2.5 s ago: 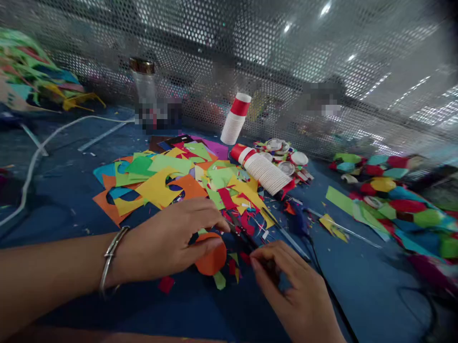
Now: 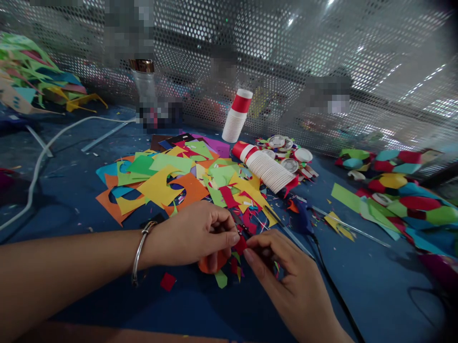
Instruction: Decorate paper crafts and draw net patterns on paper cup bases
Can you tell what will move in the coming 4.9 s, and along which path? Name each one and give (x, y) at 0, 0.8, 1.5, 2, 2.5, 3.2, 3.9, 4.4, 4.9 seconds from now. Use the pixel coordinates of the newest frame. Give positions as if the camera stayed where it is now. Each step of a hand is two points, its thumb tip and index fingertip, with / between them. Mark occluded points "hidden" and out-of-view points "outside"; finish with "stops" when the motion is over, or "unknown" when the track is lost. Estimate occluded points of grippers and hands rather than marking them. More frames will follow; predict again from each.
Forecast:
left hand: (245, 239)/(232, 248) (242, 248)/(240, 243) (247, 251)/(242, 239) (244, 244)/(239, 230) (235, 233)/(235, 221) (234, 254)/(242, 217) (241, 253)/(240, 218) (232, 240)/(235, 222) (226, 247)/(230, 240)
right hand: (249, 250)/(246, 254) (249, 249)/(250, 267) (245, 251)/(243, 263) (243, 250)/(244, 263) (248, 251)/(249, 269) (244, 251)/(239, 261) (246, 250)/(241, 260) (248, 246)/(246, 260) (253, 253)/(250, 263)

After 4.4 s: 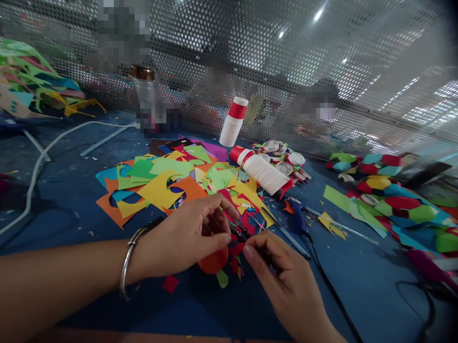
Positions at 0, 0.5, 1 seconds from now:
left hand: (232, 240)/(235, 222) (227, 247)/(230, 241) (228, 269)/(252, 289)
right hand: (247, 245)/(246, 260) (252, 253)/(250, 263) (282, 263)/(283, 273)

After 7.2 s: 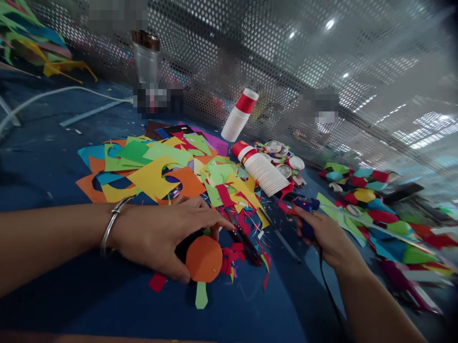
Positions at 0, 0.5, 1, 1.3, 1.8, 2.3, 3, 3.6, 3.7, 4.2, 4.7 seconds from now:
orange paper circle with green tabs: (204, 259) (200, 261) (201, 261) (199, 267) stops
blue hot glue gun: (303, 212) (291, 224) stops
small red paper piece: hidden hidden (238, 248) (235, 253) (226, 251) (227, 248) (225, 251) (223, 259) (223, 259) (226, 249) (223, 259)
left hand: (186, 283)/(232, 232) (183, 283)/(230, 233) (191, 287)/(231, 233) (220, 244)/(228, 225) (223, 254)/(220, 254) (225, 250)/(214, 252) (222, 251)/(216, 255) (224, 258)/(218, 265) (222, 259)/(217, 263) (225, 248)/(220, 248) (218, 249)/(216, 249)
right hand: (292, 207)/(293, 218) (269, 247)/(268, 245) (249, 250)/(238, 244) (245, 251)/(239, 255) (232, 252)/(227, 262) (231, 252)/(228, 259) (230, 253)/(229, 265) (228, 258)/(226, 268) (229, 259)/(226, 269) (231, 257)/(228, 258) (228, 264)/(227, 278)

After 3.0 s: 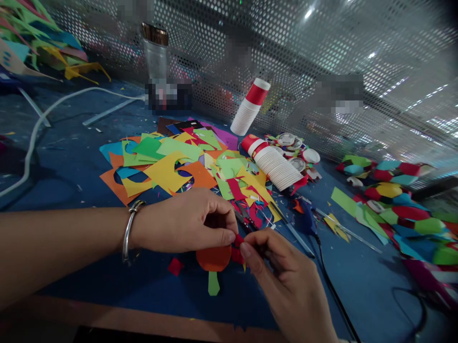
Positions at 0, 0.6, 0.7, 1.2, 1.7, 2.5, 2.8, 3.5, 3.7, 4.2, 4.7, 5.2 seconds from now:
orange paper circle with green tabs: (213, 255) (213, 255) (213, 255) (213, 255) (213, 255) (214, 251) (214, 253) (217, 253) (219, 249) (219, 246) (213, 257) (214, 256)
small red paper piece: (238, 241) (236, 248) (236, 248) (240, 239) (236, 249) (228, 266) (227, 264) (225, 266) (228, 265) (231, 264) (227, 266) (227, 266)
left hand: (235, 240)/(229, 245) (237, 247)/(232, 253) (236, 248)/(231, 252) (239, 238)/(234, 238) (231, 239)/(229, 239) (214, 282)/(234, 241) (211, 284)/(234, 243) (221, 277)/(237, 243) (225, 267)/(237, 240) (228, 260)/(239, 234) (226, 238)/(233, 224) (225, 243)/(222, 240)
right hand: (243, 244)/(242, 254) (241, 248)/(239, 257) (242, 249)/(239, 258) (244, 247)/(241, 248) (241, 253)/(240, 267) (231, 267)/(233, 285) (230, 264)/(233, 284) (232, 261)/(234, 284) (234, 263)/(236, 285) (239, 259)/(236, 279) (249, 264)/(243, 280) (256, 270)/(250, 285)

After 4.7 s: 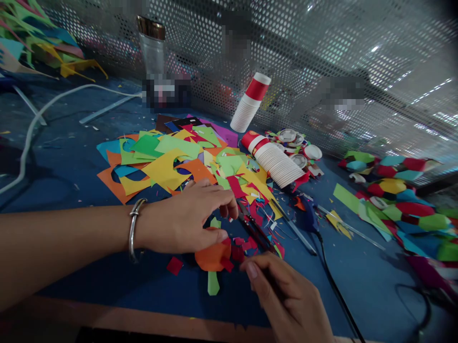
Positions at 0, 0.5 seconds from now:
left hand: (226, 236)/(233, 222) (225, 241)/(222, 238)

